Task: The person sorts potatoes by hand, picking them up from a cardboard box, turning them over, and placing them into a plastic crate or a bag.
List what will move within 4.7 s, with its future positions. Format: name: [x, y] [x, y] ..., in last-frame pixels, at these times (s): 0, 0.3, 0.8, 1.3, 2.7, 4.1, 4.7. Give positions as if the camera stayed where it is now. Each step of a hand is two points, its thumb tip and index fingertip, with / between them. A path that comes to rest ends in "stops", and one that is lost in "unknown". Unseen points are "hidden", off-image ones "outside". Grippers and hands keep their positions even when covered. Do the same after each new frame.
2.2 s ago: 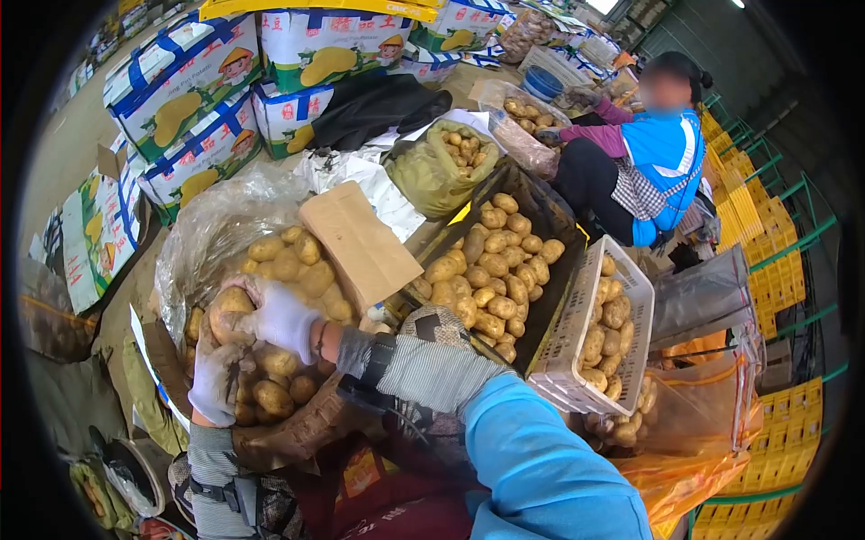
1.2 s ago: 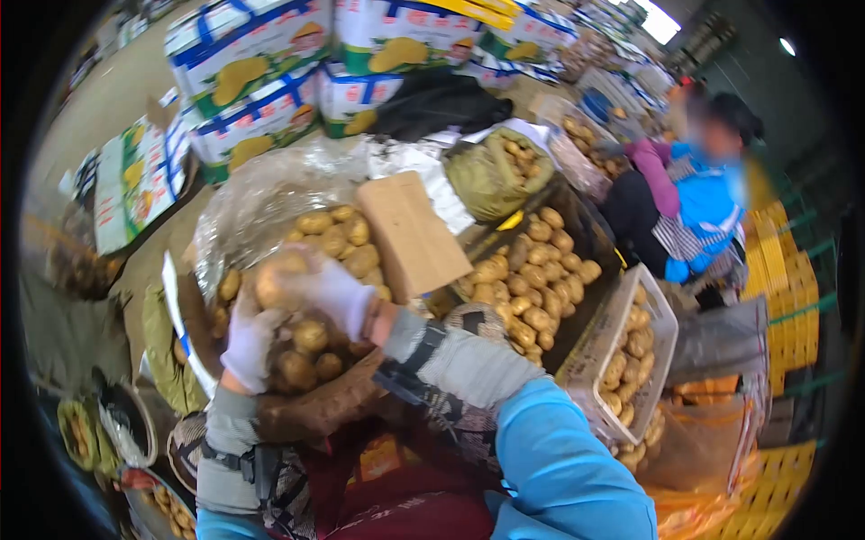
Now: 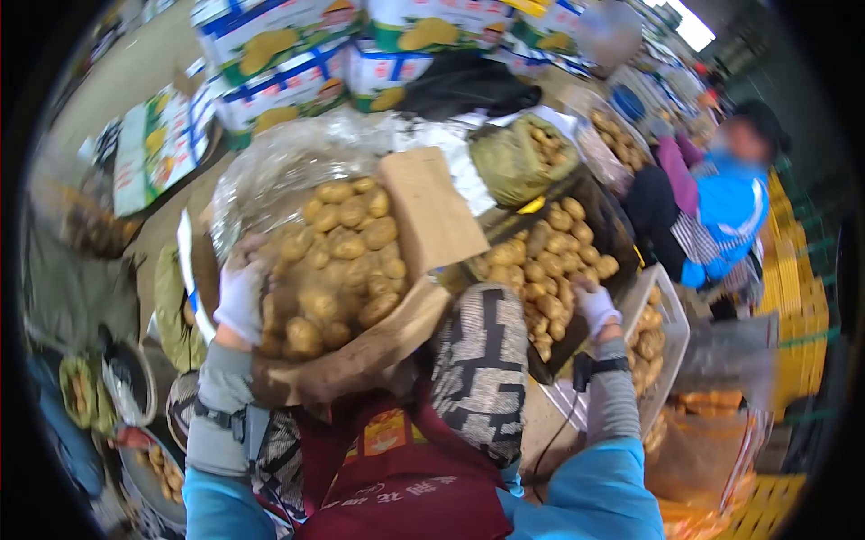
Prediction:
large oblong yellow potato: hidden hidden hidden [315, 263] [297, 224] [288, 245] [304, 241]
left hand: [270, 256]/[267, 237] [241, 238]/[244, 221] [202, 225]/[217, 206] [264, 239]/[269, 224] [263, 242]/[268, 206] [267, 258]/[269, 222] [263, 244]/[274, 234]
right hand: [570, 288]/[570, 281] [424, 225]/[413, 204] [379, 312]/[384, 300] [330, 289]/[315, 247] [333, 183]/[319, 188] [294, 228]/[301, 221] [328, 196]/[306, 211]

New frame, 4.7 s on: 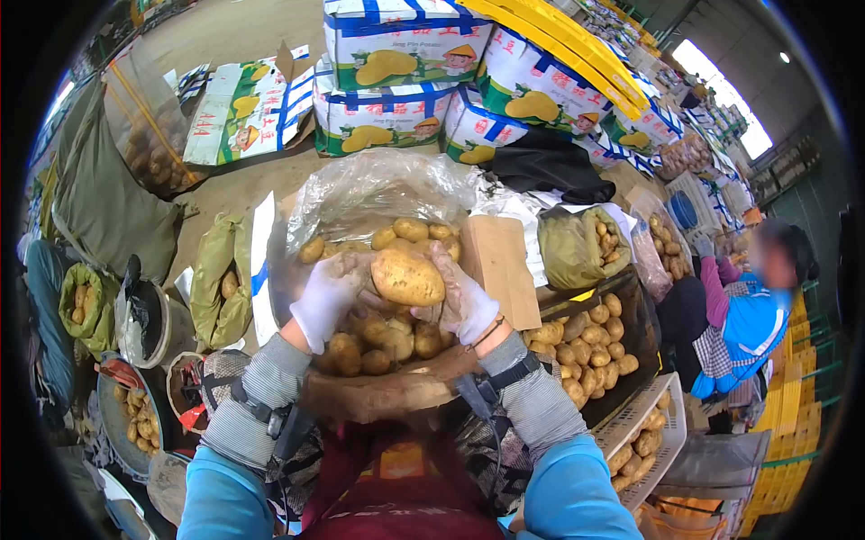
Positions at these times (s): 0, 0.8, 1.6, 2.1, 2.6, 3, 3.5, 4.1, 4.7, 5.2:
large yellow potato: hidden hidden [376, 267] [387, 286] [384, 261] [384, 264] [385, 264] [408, 274] hidden hidden
left hand: [371, 266]/[378, 259] [313, 232]/[323, 227] [338, 234]/[331, 222] [356, 245]/[364, 251] [381, 278]/[376, 236] [364, 273]/[370, 238] [345, 249]/[379, 242] [386, 271]/[389, 269] [330, 235]/[347, 234] [302, 227]/[323, 224]
right hand: [444, 246]/[412, 249] [469, 266]/[466, 253] [371, 295]/[384, 251] [388, 303]/[394, 256] [386, 289]/[397, 227] [383, 295]/[402, 226] [422, 252]/[417, 236] [404, 268]/[417, 242] [565, 272]/[574, 258] [329, 355]/[322, 340]

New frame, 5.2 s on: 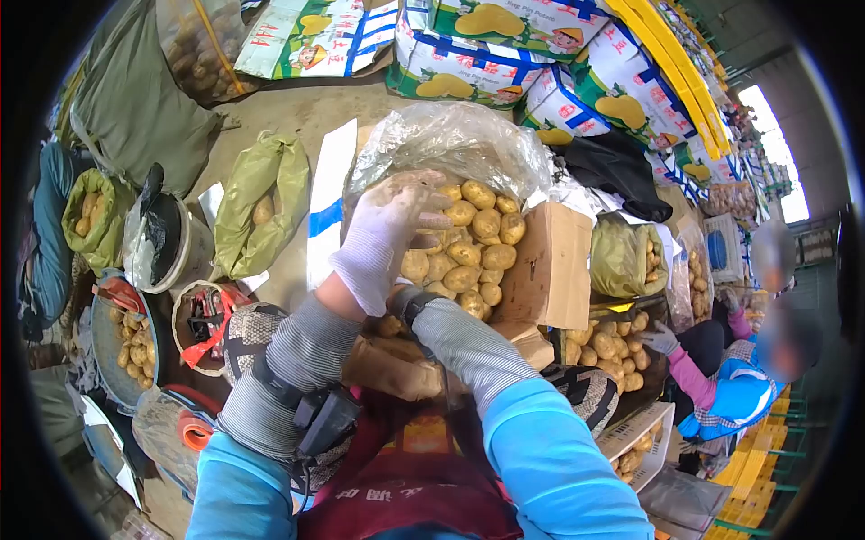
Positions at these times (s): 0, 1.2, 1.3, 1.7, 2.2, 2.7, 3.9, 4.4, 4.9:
large yellow potato: hidden [513, 248] [517, 250] [508, 234] [509, 250] [505, 252] [502, 254] [600, 259] hidden
left hand: [423, 180]/[440, 181] [504, 283]/[514, 220] [505, 286]/[516, 221] [505, 275]/[507, 205] [495, 257]/[505, 212] [498, 242]/[496, 231] [479, 238]/[499, 231] [509, 261]/[530, 241] [468, 218]/[491, 211]
right hand: [373, 314]/[365, 294] [516, 244]/[525, 225] [529, 241]/[527, 229] [548, 233]/[552, 211] [540, 253]/[514, 228] [502, 282]/[522, 221] [541, 248]/[529, 229] [632, 276]/[618, 249] [670, 311]/[665, 304]

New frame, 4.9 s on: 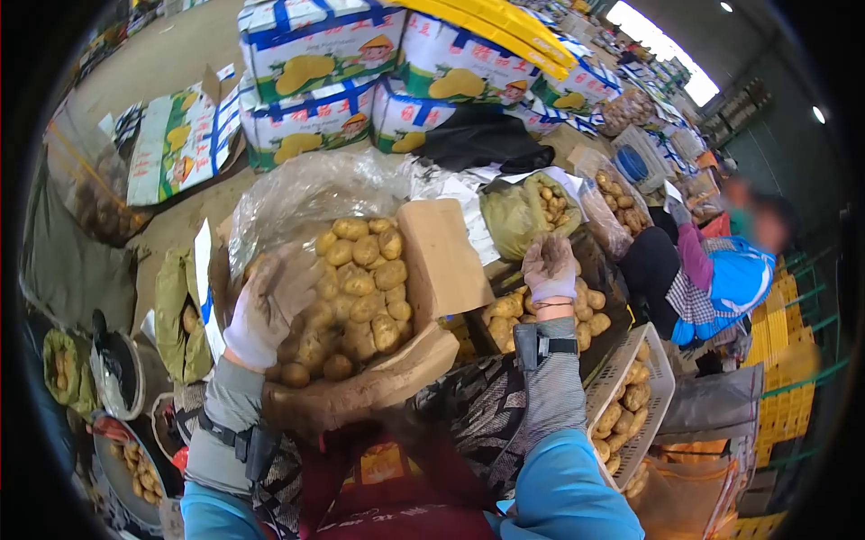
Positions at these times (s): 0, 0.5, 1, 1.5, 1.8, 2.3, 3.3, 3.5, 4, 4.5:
large yellow potato: hidden hidden hidden [335, 279] [324, 278] [326, 270] [319, 292] [388, 249] hidden hidden
left hand: [270, 261]/[295, 246] [242, 247]/[265, 234] [246, 248]/[270, 238] [308, 286]/[331, 281] [306, 281]/[328, 268] [317, 295]/[312, 244] [323, 296]/[323, 261] [282, 259]/[297, 240] [253, 252]/[290, 242] [262, 263]/[261, 249]
right hand: [563, 241]/[554, 238] [379, 274]/[382, 268] [368, 283]/[386, 253] [319, 298]/[335, 247] [345, 241]/[328, 240] [354, 241]/[345, 261] [315, 299]/[321, 260] [399, 251]/[403, 230] [601, 271]/[589, 263] [353, 291]/[358, 274]

